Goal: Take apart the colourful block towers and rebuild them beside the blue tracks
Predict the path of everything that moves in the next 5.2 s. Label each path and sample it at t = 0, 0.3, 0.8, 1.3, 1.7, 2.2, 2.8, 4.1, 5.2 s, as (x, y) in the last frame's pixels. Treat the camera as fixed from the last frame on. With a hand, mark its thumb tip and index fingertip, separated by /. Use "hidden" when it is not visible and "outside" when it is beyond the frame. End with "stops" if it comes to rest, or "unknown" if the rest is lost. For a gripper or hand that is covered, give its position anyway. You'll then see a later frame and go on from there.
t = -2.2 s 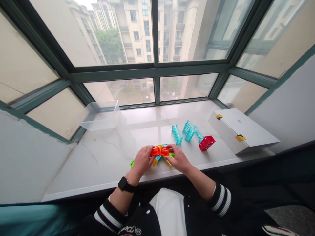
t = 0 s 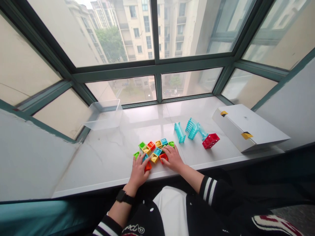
orange block: (164, 157) (164, 157) (163, 157) (163, 157) (163, 157) (163, 157) (163, 157) (162, 157) (149, 162)
orange block: (148, 167) (144, 168) (128, 164) stops
red block: (215, 138) (215, 138) (211, 138) (187, 147) (167, 149) (162, 148) (153, 135) (137, 138) (137, 138)
red block: (207, 144) (207, 144) (205, 145) (174, 157) (152, 163) (160, 167) stops
red block: (211, 141) (211, 141) (208, 141) (181, 152) hidden hidden hidden (151, 148) (139, 149)
left hand: (146, 169)/(151, 157) (142, 168)/(147, 157) (140, 170)/(140, 159) (146, 172)/(143, 160) (156, 166)/(154, 155) (158, 170)/(161, 165) (156, 168)/(161, 164) (156, 151)/(150, 141) (142, 151)/(141, 145)
right hand: (162, 159)/(161, 150) (162, 158)/(160, 151) (207, 139)/(210, 133) (186, 150)/(185, 143) (165, 151)/(166, 146) (164, 150)/(161, 145) (156, 136)/(156, 135) (161, 148)/(162, 141) (164, 142)/(163, 136)

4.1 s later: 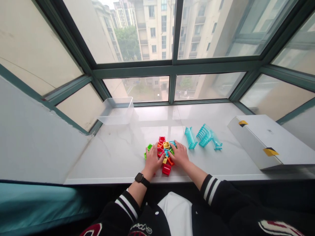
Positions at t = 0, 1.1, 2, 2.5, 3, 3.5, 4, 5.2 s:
orange block: (170, 161) (152, 166) stops
red block: (160, 149) (147, 150) (141, 150) stops
green block: (181, 148) (181, 148) (181, 148) (165, 152) (167, 155) (152, 146) (152, 150) (151, 150)
green block: (146, 155) (146, 155) (146, 155) (146, 155) (146, 155) (146, 155) (146, 155) (130, 150)
straight translucent blue track: (190, 138) (190, 138) (190, 138) (190, 138) (190, 138) (190, 138) (190, 138) (180, 142)
straight translucent blue track: (191, 137) (191, 137) (191, 137) (191, 137) (191, 137) (191, 137) (191, 137) (185, 141)
left hand: (164, 154)/(159, 143) (151, 152)/(151, 146) (159, 163)/(161, 155) (158, 163)/(160, 154) (159, 164)/(160, 152) (155, 161)/(156, 158) (153, 165)/(156, 161) (132, 153)/(128, 147)
right hand: (170, 151)/(170, 144) (174, 145)/(173, 139) (188, 141)/(192, 132) (164, 156)/(162, 148) (165, 158)/(160, 151) (154, 145)/(153, 137) (159, 152)/(154, 148) (186, 151)/(183, 143)

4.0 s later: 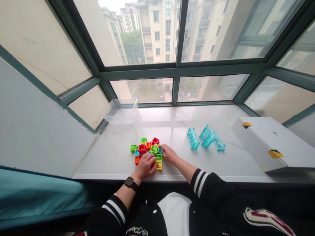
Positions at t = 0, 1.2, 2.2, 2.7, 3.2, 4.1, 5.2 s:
straight translucent blue track: (192, 138) (183, 143) (176, 150) stops
straight translucent blue track: (194, 138) (187, 141) (185, 142) (183, 151) stops
curved translucent blue tracks: (207, 136) (207, 136) (207, 136) (207, 136) (206, 137) (190, 147) (185, 149)
left hand: (156, 163)/(159, 160) (135, 152)/(131, 146) (177, 161)/(178, 152) (182, 166)/(182, 153) (183, 166)/(181, 153) (182, 163)/(183, 155) (183, 160)/(178, 151)
right hand: (162, 152)/(157, 147) (188, 151)/(185, 144) (185, 146)/(185, 141) (185, 159)/(183, 152) (203, 130)/(212, 124) (194, 148)/(192, 140) (184, 146)/(187, 141)

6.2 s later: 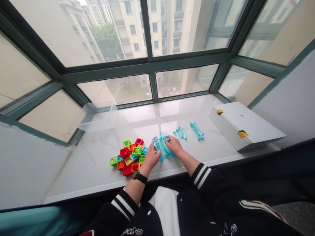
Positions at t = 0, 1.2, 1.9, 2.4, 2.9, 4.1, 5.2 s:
curved translucent blue tracks: (162, 145) (168, 144) (161, 143) (161, 138) (157, 146) stops
straight translucent blue track: (197, 131) (197, 131) (197, 131) (197, 131) (195, 128) (157, 148) (157, 140)
left hand: (159, 151)/(155, 140) (160, 152)/(159, 141) (159, 147)/(157, 141) (160, 147)/(159, 140) (160, 147)/(156, 139) (150, 153)/(150, 149) (149, 145)/(150, 139)
right hand: (165, 141)/(166, 137) (180, 135)/(177, 133) (163, 142)/(160, 141) (162, 147)/(156, 142) (195, 132)/(199, 126) (165, 146)/(162, 142) (164, 139)/(165, 141)

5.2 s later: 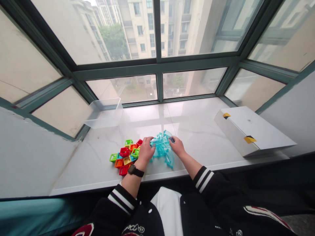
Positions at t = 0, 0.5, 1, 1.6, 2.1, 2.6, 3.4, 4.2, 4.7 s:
curved translucent blue tracks: (162, 148) (162, 148) (160, 147) (162, 147) (161, 147) (163, 149) (157, 152) stops
left hand: (153, 145)/(154, 139) (157, 140)/(156, 136) (158, 137)/(154, 134) (156, 147)/(154, 142) (150, 154)/(148, 146) (166, 159)/(161, 142) (154, 164)/(147, 151) (152, 167)/(143, 156) (152, 167)/(142, 156)
right hand: (168, 139)/(169, 141) (170, 144)/(171, 142) (163, 158)/(160, 147) (164, 158)/(166, 146) (167, 153)/(168, 142) (166, 138)/(164, 138) (168, 143)/(165, 140) (175, 163)/(173, 157) (179, 161)/(175, 156)

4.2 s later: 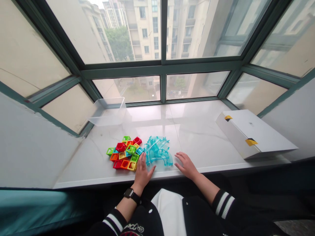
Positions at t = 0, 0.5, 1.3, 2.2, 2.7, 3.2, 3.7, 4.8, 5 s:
curved translucent blue tracks: (157, 151) (157, 151) (159, 150) (158, 149) (165, 150) (169, 151) stops
left hand: (153, 165)/(145, 154) (153, 165)/(144, 154) (157, 156)/(152, 144) (159, 155)/(156, 142) (166, 157)/(163, 145) (169, 158)/(165, 146) (168, 157)/(166, 147) (167, 155)/(166, 156) (167, 154)/(166, 156)
right hand: (176, 163)/(174, 156) (180, 161)/(177, 156) (164, 152)/(164, 142) (159, 153)/(157, 143) (166, 154)/(164, 145) (169, 155)/(167, 141) (168, 141)/(166, 139) (180, 169)/(179, 160) (179, 167)/(178, 159)

